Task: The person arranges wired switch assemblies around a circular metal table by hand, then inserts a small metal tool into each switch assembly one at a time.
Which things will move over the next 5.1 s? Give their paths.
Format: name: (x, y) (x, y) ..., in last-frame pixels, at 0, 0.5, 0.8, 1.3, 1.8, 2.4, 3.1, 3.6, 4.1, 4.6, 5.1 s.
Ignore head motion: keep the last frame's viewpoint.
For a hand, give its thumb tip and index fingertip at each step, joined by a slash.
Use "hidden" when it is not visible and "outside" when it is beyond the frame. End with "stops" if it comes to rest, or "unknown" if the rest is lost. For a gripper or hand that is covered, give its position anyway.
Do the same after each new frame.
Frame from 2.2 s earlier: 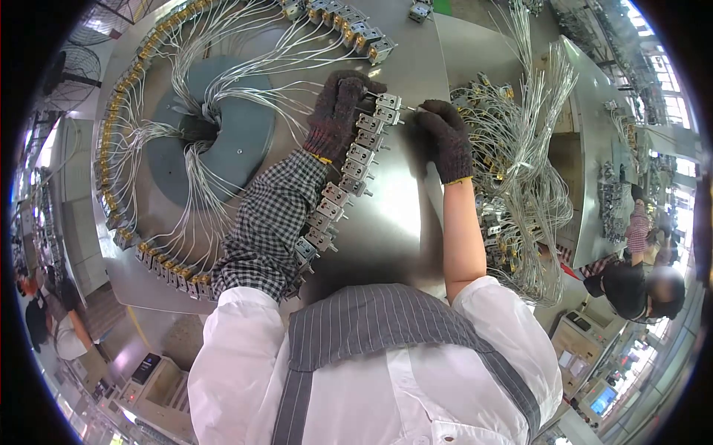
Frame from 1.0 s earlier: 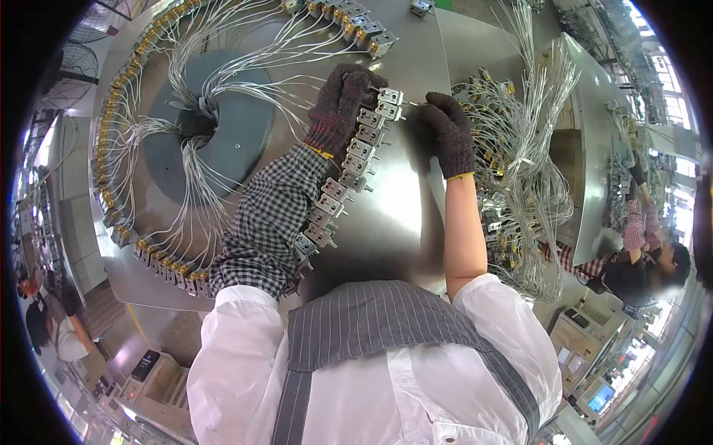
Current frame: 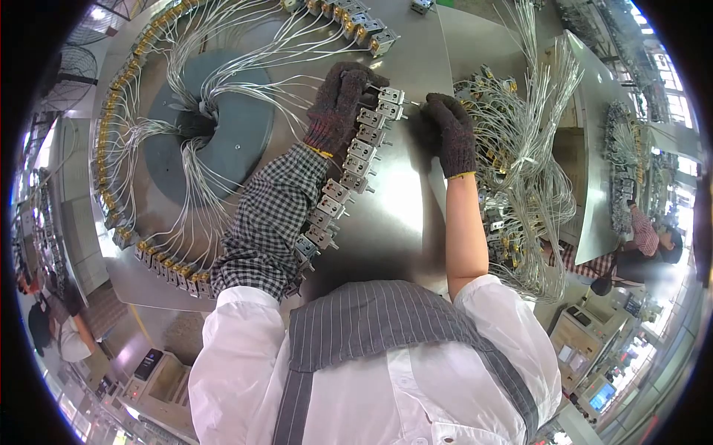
small metal tool: (417, 103) (416, 103) (415, 104) (421, 114) (417, 118) (417, 118) (417, 118) (417, 119) (416, 118) (416, 118) (412, 128)
wired metal switch assembly: (392, 96) (391, 97) (391, 96) (394, 80) stops
wired metal switch assembly: (390, 110) (390, 110) (390, 110) (396, 104) (393, 109) (393, 110) (394, 110) (393, 110) (394, 110) (394, 110) (400, 98)
wired metal switch assembly: (371, 118) (371, 118) (371, 118) (371, 118) (371, 118) (371, 118) (371, 118) (371, 118) (371, 118) (371, 118) (389, 115)
left hand: (357, 72)/(366, 73) (352, 70)/(363, 72) (352, 70)/(363, 72) (355, 82)/(363, 83) (362, 83)/(373, 87) (354, 80)/(366, 83) (362, 85)/(372, 87) (364, 88)/(373, 89) (356, 83)/(366, 83) (357, 85)/(367, 86) (353, 93)/(365, 92)
right hand: (431, 108)/(430, 102) (432, 109)/(428, 104) (428, 111)/(427, 104) (435, 120)/(436, 111) (432, 123)/(430, 117) (428, 125)/(428, 117) (431, 126)/(431, 117) (430, 124)/(430, 118) (431, 125)/(432, 117) (432, 127)/(434, 116) (425, 138)/(426, 127)

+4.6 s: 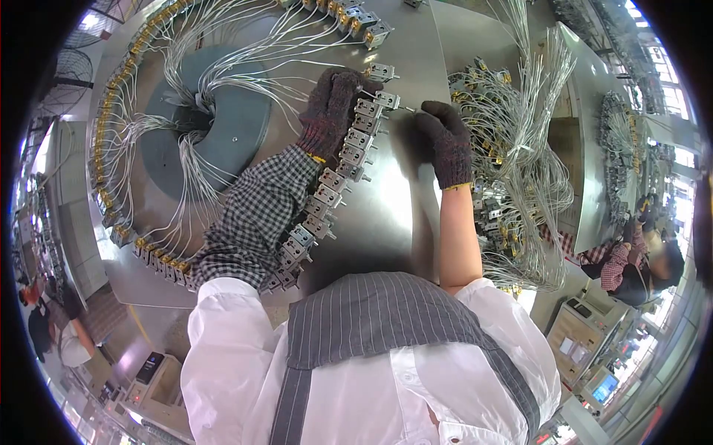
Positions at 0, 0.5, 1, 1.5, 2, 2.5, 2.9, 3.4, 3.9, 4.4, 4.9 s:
small metal tool: (410, 109) (406, 119) (402, 119) (402, 118) (403, 117) (401, 117) (404, 117) (404, 127) (405, 132) stops
wired metal switch assembly: (387, 100) (389, 86) stops
wired metal switch assembly: (368, 109) (382, 107) (379, 107) (379, 108) (379, 107) (377, 106) (382, 102) (374, 97) stops
wired metal switch assembly: (365, 123) (365, 123) (365, 123) (365, 123) (365, 123) (365, 123) (365, 123) (380, 110) (379, 118) stops
left hand: (349, 77)/(359, 77) (345, 85)/(357, 84) (340, 83)/(351, 79) (345, 84)/(354, 83) (341, 83)/(350, 82) (334, 83)/(346, 81) (338, 90)/(350, 92) (346, 93)/(355, 97) (342, 92)/(356, 96) (354, 102)/(364, 103) (355, 104)/(365, 105)
right hand: (426, 118)/(428, 108) (420, 129)/(420, 119) (415, 127)/(415, 117) (414, 126)/(415, 116) (421, 119)/(413, 117) (414, 125)/(415, 117) (417, 129)/(418, 118) (419, 135)/(420, 126) (417, 141)/(420, 128) stops

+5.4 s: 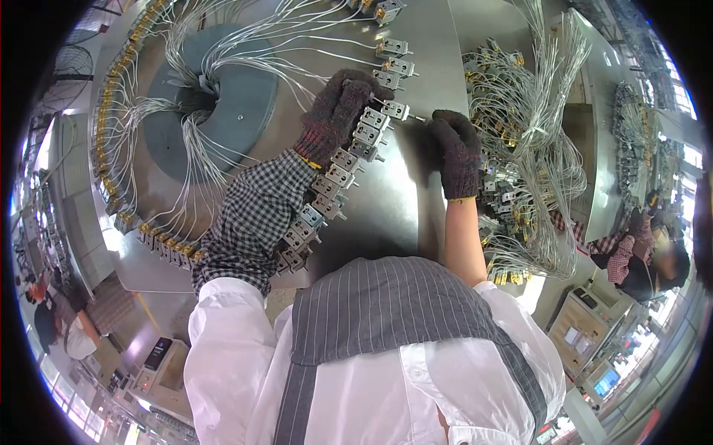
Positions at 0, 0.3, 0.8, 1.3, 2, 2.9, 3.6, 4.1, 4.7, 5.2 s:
small metal tool: (420, 118) (420, 118) (420, 119) (420, 121) (408, 130) stops
left hand: (361, 84)/(372, 84) (365, 87)/(376, 87) (356, 84)/(367, 84) (349, 83)/(362, 82) (351, 97)/(360, 99) (350, 96)/(366, 99) (356, 96)/(366, 98) stops
right hand: (436, 126)/(437, 117) (434, 127)/(434, 118) (436, 127)/(433, 119) (433, 132)/(435, 121) (420, 142)/(426, 130) (419, 137)/(421, 126) (422, 133)/(420, 127) (422, 134)/(421, 127) (422, 133)/(422, 126) (425, 129)/(424, 124)

